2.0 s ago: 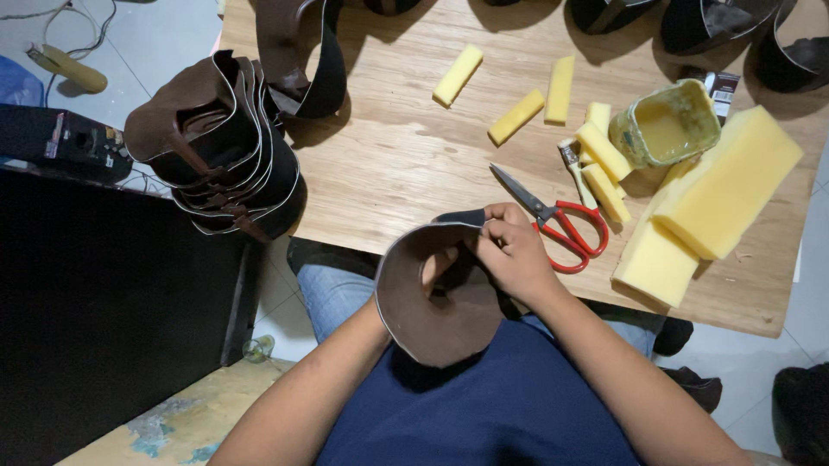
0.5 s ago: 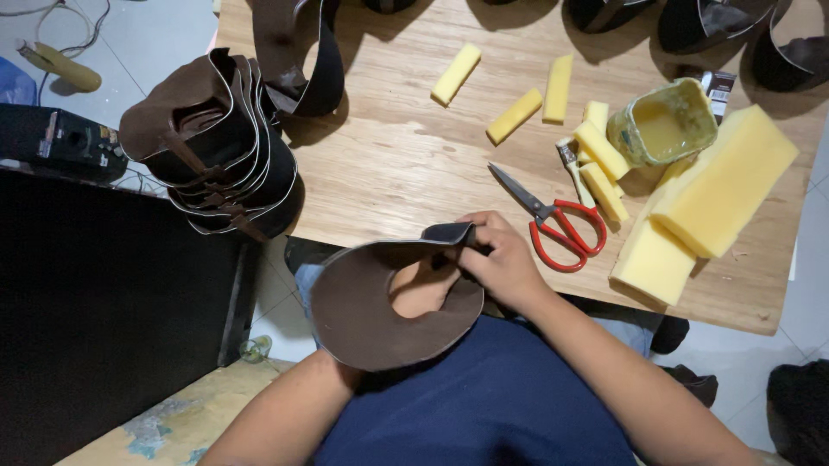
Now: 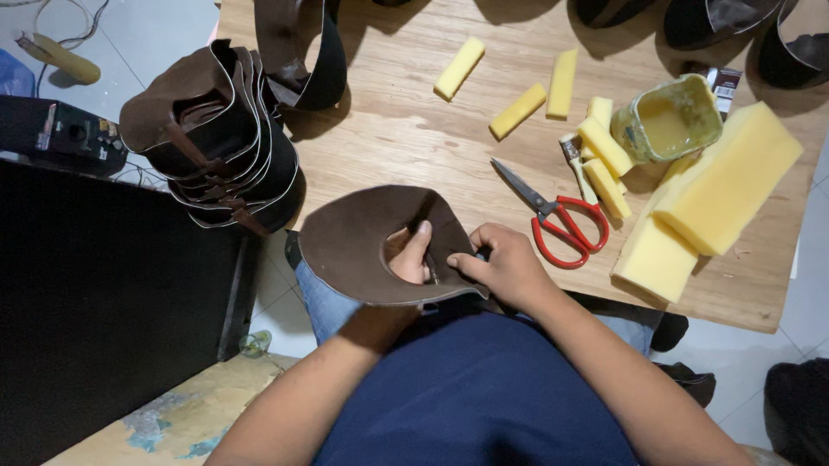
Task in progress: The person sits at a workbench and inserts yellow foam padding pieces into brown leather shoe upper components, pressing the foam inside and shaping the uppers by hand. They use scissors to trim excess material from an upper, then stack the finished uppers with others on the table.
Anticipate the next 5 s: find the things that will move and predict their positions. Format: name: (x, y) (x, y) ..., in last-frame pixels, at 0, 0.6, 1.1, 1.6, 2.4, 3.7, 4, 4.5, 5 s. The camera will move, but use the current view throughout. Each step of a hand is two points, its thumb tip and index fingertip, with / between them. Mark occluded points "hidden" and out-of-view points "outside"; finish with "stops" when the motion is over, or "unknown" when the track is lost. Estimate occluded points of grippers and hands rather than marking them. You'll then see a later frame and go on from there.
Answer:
brown and black leather shoe upper: (389, 249) (388, 284) (393, 270) (387, 264) (431, 308) (415, 294) (428, 313) stops
left hand: (431, 229)/(441, 228) (437, 226)/(453, 227) (432, 225)/(445, 224) (451, 258)/(441, 267) (439, 238)/(443, 230) (452, 240)/(465, 241) (444, 240)/(446, 234) (438, 231)/(437, 231) (438, 242)/(445, 232)
right hand: (456, 262)/(476, 254) (457, 250)/(460, 248) (456, 250)/(473, 228) (463, 239)/(471, 228) (459, 253)/(472, 247) (456, 249)/(477, 242) (453, 264)/(480, 251) (457, 253)/(483, 234) (459, 245)/(466, 244)

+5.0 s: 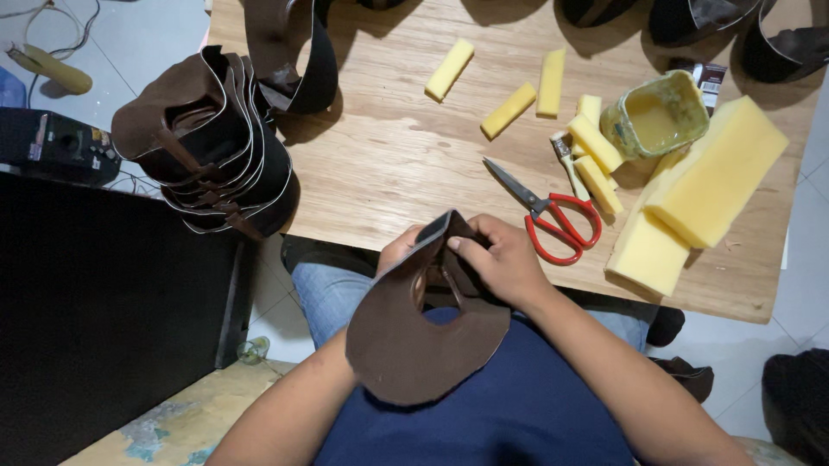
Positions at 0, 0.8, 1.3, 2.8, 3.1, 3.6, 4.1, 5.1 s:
brown and black leather shoe upper: (427, 317) (404, 317) (454, 308) (439, 306) (451, 302) (455, 258) (423, 236) (431, 239)
left hand: (433, 243)/(440, 233) (453, 238)/(452, 219) (446, 236)/(439, 210) (446, 228)/(433, 202) (454, 228)/(432, 194) (398, 200)/(402, 185) (476, 200)/(459, 209) (479, 206)/(470, 219)
right hand: (455, 245)/(461, 244) (472, 233)/(467, 222) (467, 255)/(476, 229) (452, 253)/(464, 245) (446, 242)/(451, 225) (487, 207)/(494, 195) (486, 212)/(487, 202) (474, 204)/(482, 177)

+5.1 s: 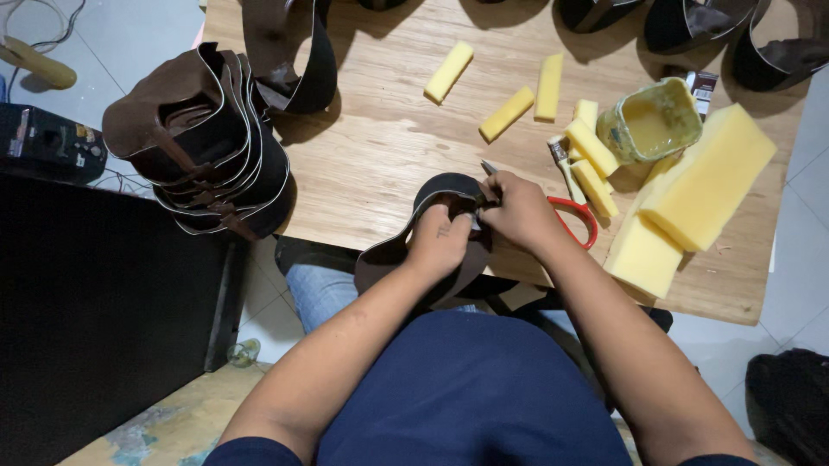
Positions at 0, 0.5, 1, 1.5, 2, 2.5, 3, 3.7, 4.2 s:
brown and black leather shoe upper: (427, 241) (430, 243) (432, 239) (470, 189) (452, 246) (451, 232) (455, 258) (444, 261) (457, 262)
left hand: (475, 208)/(467, 221) (477, 212)/(481, 229) (478, 204)/(487, 211) (451, 239)/(479, 220) (452, 217)/(455, 180) (456, 199)/(447, 152) (442, 207)/(451, 210) (456, 231)/(456, 218) (460, 238)/(463, 222)
right hand: (472, 206)/(480, 180) (478, 199)/(483, 177) (473, 204)/(477, 180) (496, 189)/(497, 168) (477, 247)/(465, 243) (474, 200)/(465, 197) (472, 236)/(469, 230) (475, 238)/(494, 213) (468, 237)/(478, 225)

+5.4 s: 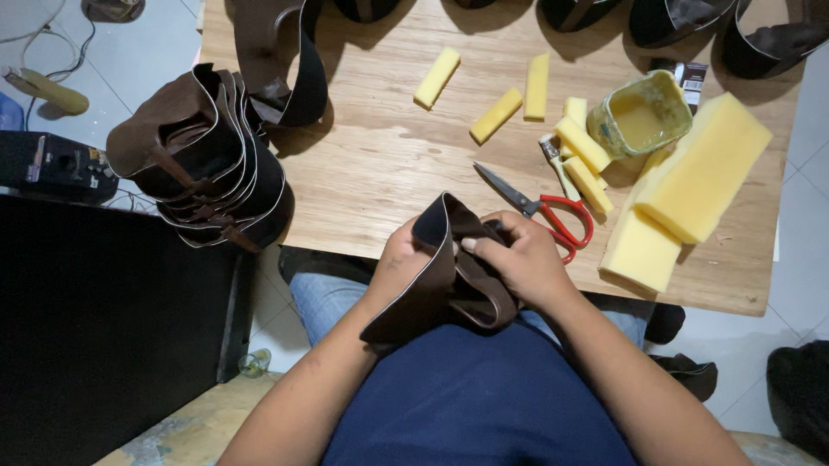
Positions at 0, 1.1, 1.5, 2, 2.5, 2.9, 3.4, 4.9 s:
brown and black leather shoe upper: (443, 274) (434, 270) (435, 274) (442, 278) (437, 281) (453, 291) (454, 286) (445, 285)
left hand: (455, 238)/(459, 229) (442, 222)/(425, 215) (432, 219)/(428, 217) (456, 235)/(450, 217) (460, 245)/(457, 237) (458, 256)/(450, 236) (451, 242)/(467, 226) (445, 238)/(452, 233)
right hand: (468, 247)/(472, 239) (464, 247)/(483, 235) (463, 243)/(498, 239) (466, 250)/(470, 245) (471, 247)/(479, 221) (475, 246)/(479, 243) (473, 254)/(475, 244) (465, 247)/(475, 236)

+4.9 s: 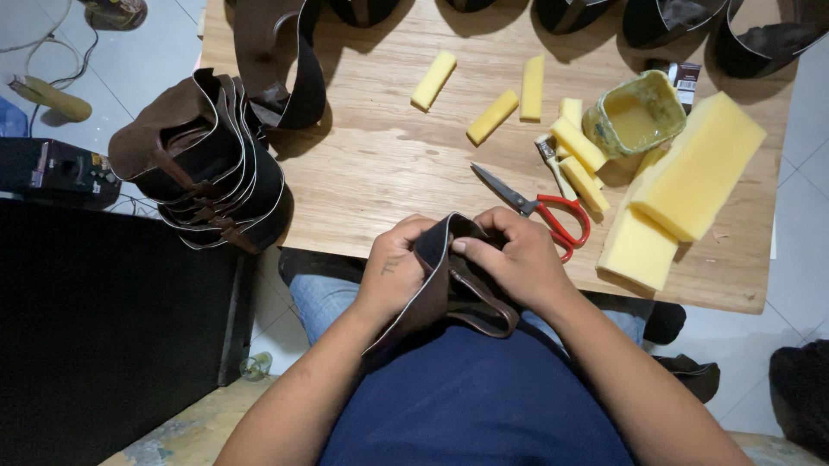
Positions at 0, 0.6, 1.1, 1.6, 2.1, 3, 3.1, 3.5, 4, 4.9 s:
brown and black leather shoe upper: (443, 285) (435, 264) (439, 280) (440, 274) (465, 223) (457, 148) (464, 156) (459, 179) (461, 174) (365, 227)
left hand: (443, 238)/(450, 234) (443, 234)/(444, 220) (453, 242)/(450, 228) (448, 239)/(445, 219) (429, 220)/(439, 186) (453, 229)/(454, 205) (444, 229)/(449, 213) (453, 262)/(431, 221) (400, 241)/(393, 180) (438, 237)/(456, 222)
right hand: (463, 247)/(473, 237) (478, 249)/(479, 222) (477, 244)/(486, 222) (470, 242)/(467, 242) (502, 223)/(494, 212) (488, 221)/(478, 208) (489, 220)/(477, 207) (495, 226)/(501, 218) (497, 229)/(495, 211) (501, 239)/(480, 229)

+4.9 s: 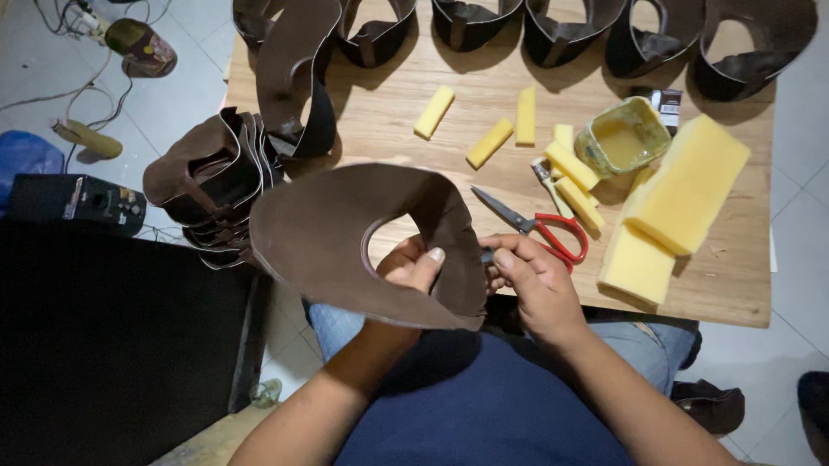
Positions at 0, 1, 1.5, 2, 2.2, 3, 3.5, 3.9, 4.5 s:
brown and black leather shoe upper: (373, 246) (391, 308) (395, 314) (402, 323) (447, 313) (443, 347) (446, 358) (445, 358) (418, 340)
left hand: (441, 254)/(458, 240) (458, 269)/(463, 267) (461, 270)/(464, 275) (463, 276)/(470, 265) (462, 268)/(470, 258) (441, 265)/(459, 261) (444, 266)/(464, 268) (451, 280)/(466, 269) (434, 263)/(457, 278)
right hand: (502, 256)/(482, 247) (481, 275)/(475, 259) (476, 272)/(477, 257) (488, 263)/(481, 248) (486, 261)/(483, 248) (471, 277)/(474, 269) (470, 292)/(466, 281) (472, 291)/(469, 282) (471, 277)/(487, 271)

